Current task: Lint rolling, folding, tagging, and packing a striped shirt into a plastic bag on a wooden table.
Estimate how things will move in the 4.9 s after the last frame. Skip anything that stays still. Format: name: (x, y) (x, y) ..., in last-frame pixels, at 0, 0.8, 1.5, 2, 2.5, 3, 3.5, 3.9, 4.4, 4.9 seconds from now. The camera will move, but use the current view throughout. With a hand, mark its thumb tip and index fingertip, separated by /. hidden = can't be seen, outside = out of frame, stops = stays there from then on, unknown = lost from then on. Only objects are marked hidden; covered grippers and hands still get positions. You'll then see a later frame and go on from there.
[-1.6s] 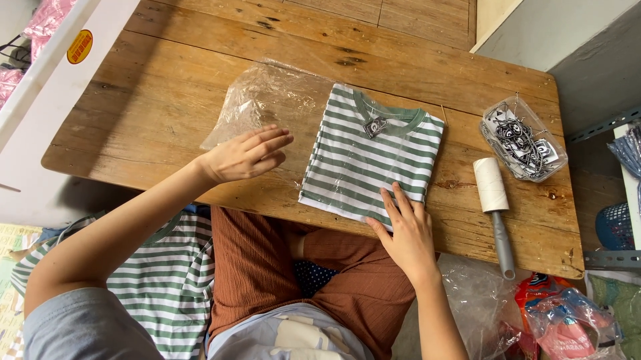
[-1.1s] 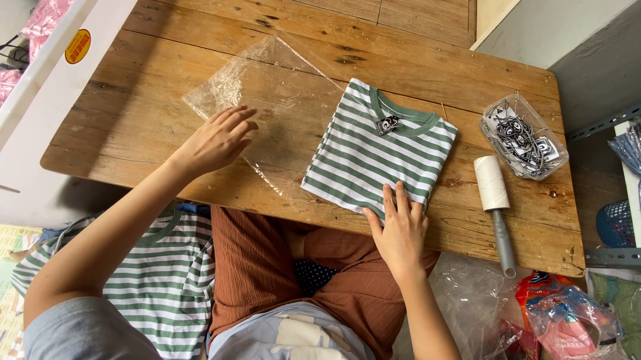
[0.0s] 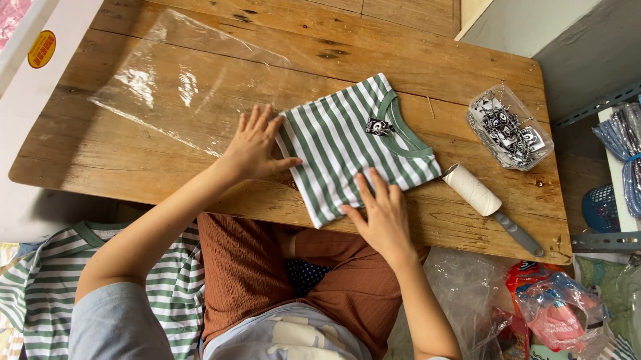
folded green and white striped shirt: (353, 150) (345, 145) (349, 167) (352, 167) (357, 160) (367, 165) (363, 181) (369, 182) (371, 179) (374, 171)
clear plastic bag: (195, 88) (189, 73) (198, 75) (208, 76) (201, 73) (220, 90) (248, 100) (260, 108) (257, 113) (280, 114)
left hand: (302, 164)/(281, 115) (290, 154)/(272, 102) (275, 146)/(273, 107) (275, 143)/(280, 108) (266, 133)/(278, 102) (287, 149)/(290, 103) (303, 167)/(312, 114) (300, 168)/(315, 114) (315, 178)/(337, 125) (332, 201)/(357, 154)
right hand: (341, 206)/(354, 179) (445, 186)/(459, 156) (375, 207)/(363, 191) (363, 188)/(362, 183) (369, 162)/(377, 153) (379, 165)/(381, 160) (377, 189)/(377, 182) (387, 209)/(375, 198) (401, 208)/(379, 193) (394, 186)/(381, 177)

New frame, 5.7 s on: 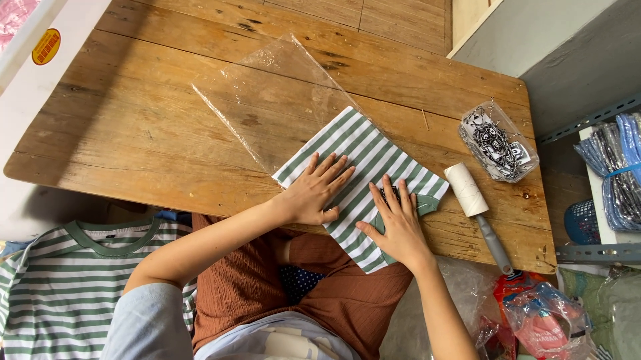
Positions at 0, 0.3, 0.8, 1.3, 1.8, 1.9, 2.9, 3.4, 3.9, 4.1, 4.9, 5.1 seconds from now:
folded green and white striped shirt: (361, 188) (349, 178) (329, 151) (317, 140) (309, 133) (315, 132) (332, 120) (355, 116) (397, 93) (394, 88) (341, 178) (336, 178)
clear plastic bag: (285, 115) (286, 113) (276, 105) (273, 101) (272, 103) (283, 102) (332, 91) (353, 99) (394, 95) (400, 84) (361, 194) (355, 195)
left hand: (332, 212)/(354, 166) (329, 206)/(352, 163) (320, 188)/(341, 145) (317, 185)/(339, 145) (327, 201)/(314, 134) (324, 199)/(300, 139) (286, 146)/(281, 106) (308, 83)/(310, 70) (322, 6)/(330, 11) outside/(334, 1) (319, 166)/(335, 142) (309, 112)/(303, 100)
right hand: (356, 223)/(371, 185) (342, 211)/(359, 176) (334, 181)/(347, 154) (331, 179)/(343, 146) (324, 165)/(341, 131) (325, 160)/(347, 126) (378, 166)/(377, 148) (421, 132)/(431, 110) (522, 67)/(518, 56) (545, 45)/(537, 29) (467, 191)/(461, 171) (469, 209)/(464, 186)

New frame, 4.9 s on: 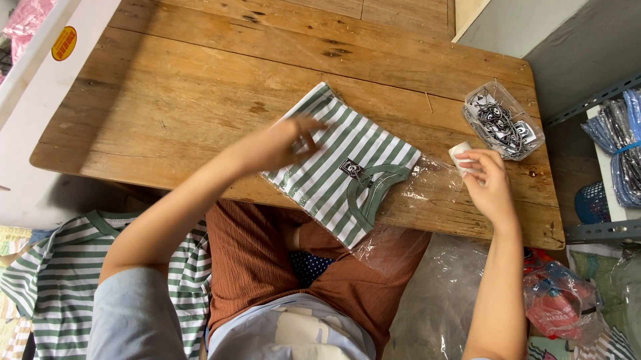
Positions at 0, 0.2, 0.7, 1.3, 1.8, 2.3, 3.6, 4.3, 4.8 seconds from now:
folded green and white striped shirt: (340, 163) (336, 166) (333, 166) (314, 141) (401, 96) (385, 45) (329, 150) stops
clear plastic bag: (361, 178) (356, 182) (353, 180) (329, 152) (400, 101) (381, 56) (332, 140) stops
left hand: (317, 150)/(332, 126) (309, 102)/(302, 92) (323, 97)/(318, 103) (316, 53)/(325, 72) outside outside (325, 144)/(307, 118) (305, 74)/(303, 61) (298, 79)/(299, 72)
right hand: (466, 173)/(459, 154) (468, 190)/(462, 168) (470, 199)/(471, 175) (414, 206)/(418, 178) (424, 161)/(450, 136) (472, 15)/(472, 1) (367, 108)/(375, 96) (388, 98)/(389, 82) (392, 104)/(397, 90)

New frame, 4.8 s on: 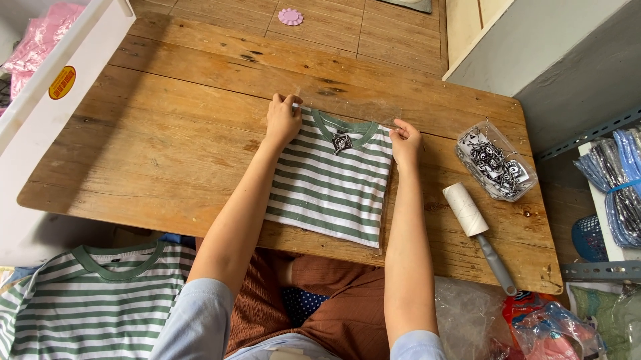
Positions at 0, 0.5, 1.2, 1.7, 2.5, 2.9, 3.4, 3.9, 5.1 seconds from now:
left hand: (298, 109)/(300, 103) (296, 102)/(305, 94) (294, 112)/(300, 97) (300, 115)/(295, 99) (314, 106)/(300, 84) (343, 133)/(323, 105) unknown
right hand: (391, 134)/(396, 120) (393, 133)/(396, 114) (393, 138)/(395, 131) (383, 146)/(387, 132) (396, 118)/(417, 99) (347, 131)/(366, 110) (347, 132)/(365, 114) (352, 120)/(369, 107) (354, 137)/(371, 119)

